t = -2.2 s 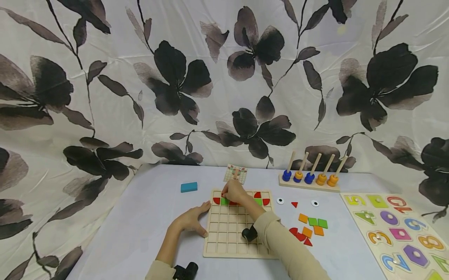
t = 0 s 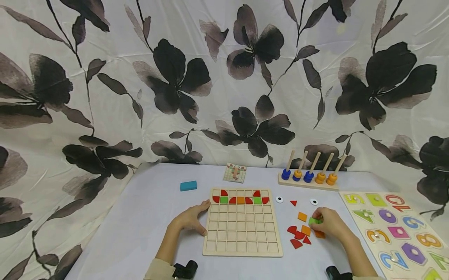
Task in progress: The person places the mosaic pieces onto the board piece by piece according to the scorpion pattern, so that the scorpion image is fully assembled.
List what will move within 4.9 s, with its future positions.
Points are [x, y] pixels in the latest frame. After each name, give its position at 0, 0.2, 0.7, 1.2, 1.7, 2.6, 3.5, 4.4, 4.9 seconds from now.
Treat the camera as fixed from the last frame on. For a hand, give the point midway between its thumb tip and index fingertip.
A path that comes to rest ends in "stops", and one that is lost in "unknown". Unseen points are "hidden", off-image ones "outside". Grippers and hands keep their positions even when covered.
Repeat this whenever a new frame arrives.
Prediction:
green square tile: [313, 222] [311, 219] [269, 203] [242, 203] [240, 206] [233, 204] [233, 208] stops
right hand: [303, 221] [300, 218] [262, 200] [235, 199] [233, 205] [226, 202] [227, 208] [298, 209] [318, 224]

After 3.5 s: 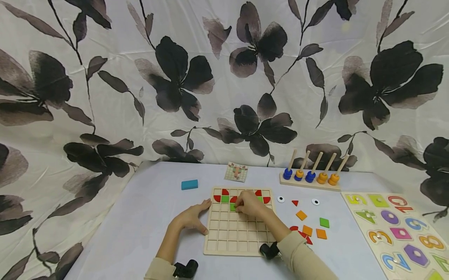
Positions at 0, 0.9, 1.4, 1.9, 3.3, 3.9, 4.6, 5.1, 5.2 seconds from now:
green square tile: [324, 222] [324, 222] [324, 222] [325, 225] [268, 199] [252, 201] [252, 200] [250, 208] [250, 208]
right hand: [228, 207] [300, 209] [320, 224] [316, 224] [263, 199] [248, 201] [247, 200] [246, 205] [245, 205]

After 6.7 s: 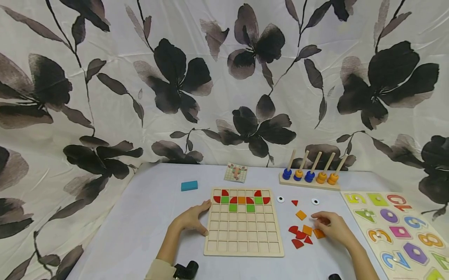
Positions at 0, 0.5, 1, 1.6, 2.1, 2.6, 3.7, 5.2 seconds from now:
orange square tile: [319, 233] [318, 233] [320, 225] hidden hidden [319, 219] stops
red quarter-circle tile: [297, 243] [297, 243] [297, 243] [297, 243] [297, 243] [297, 243] [294, 240] [296, 210]
red quarter-circle tile: [301, 235] [301, 235] [301, 235] [299, 236] [294, 229] stops
right hand: [304, 219] [307, 227] [310, 224] [294, 232] [298, 226] [292, 234] [285, 241] [287, 206]

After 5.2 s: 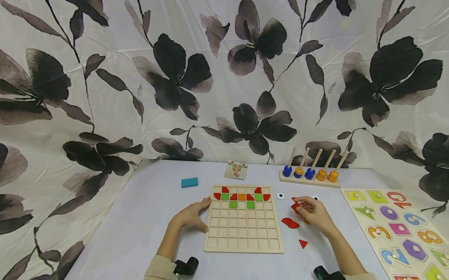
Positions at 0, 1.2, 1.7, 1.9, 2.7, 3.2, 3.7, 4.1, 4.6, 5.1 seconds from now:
orange square tile: [301, 212] [301, 212] [301, 212] [301, 212] [301, 212] [301, 211] [302, 211] [301, 210] [287, 204] [265, 200]
right hand: [287, 203] [289, 210] [306, 208] [299, 209] [284, 214] [293, 212] [293, 211] [291, 209] [279, 203] [256, 200]

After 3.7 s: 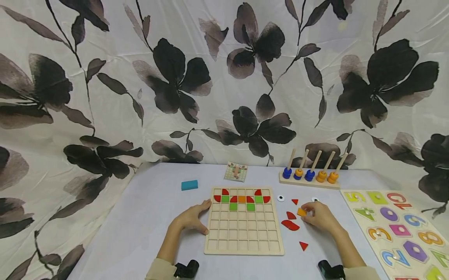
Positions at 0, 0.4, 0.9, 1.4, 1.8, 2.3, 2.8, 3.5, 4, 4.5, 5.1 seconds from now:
orange square tile: [302, 212] [301, 212] [287, 206] [265, 202] [245, 201] [242, 206] stops
orange square tile: [313, 221] [313, 221] [313, 221] [313, 221] [313, 221] [313, 221] [313, 221] [313, 221] [313, 220] [311, 219] [259, 205]
right hand: [293, 212] [291, 211] [279, 204] [256, 202] [237, 202] [234, 204] [238, 208] [303, 212] [305, 218] [305, 218] [253, 203]

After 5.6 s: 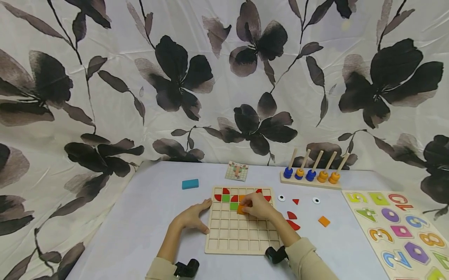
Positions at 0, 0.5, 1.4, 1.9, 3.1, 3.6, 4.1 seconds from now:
red quarter-circle tile: [292, 215] [292, 215] [291, 215] [291, 217] [251, 210] [251, 213] [251, 214]
right hand: [235, 207] [237, 213] [282, 215] [283, 217] [244, 207] [243, 208] [242, 215]

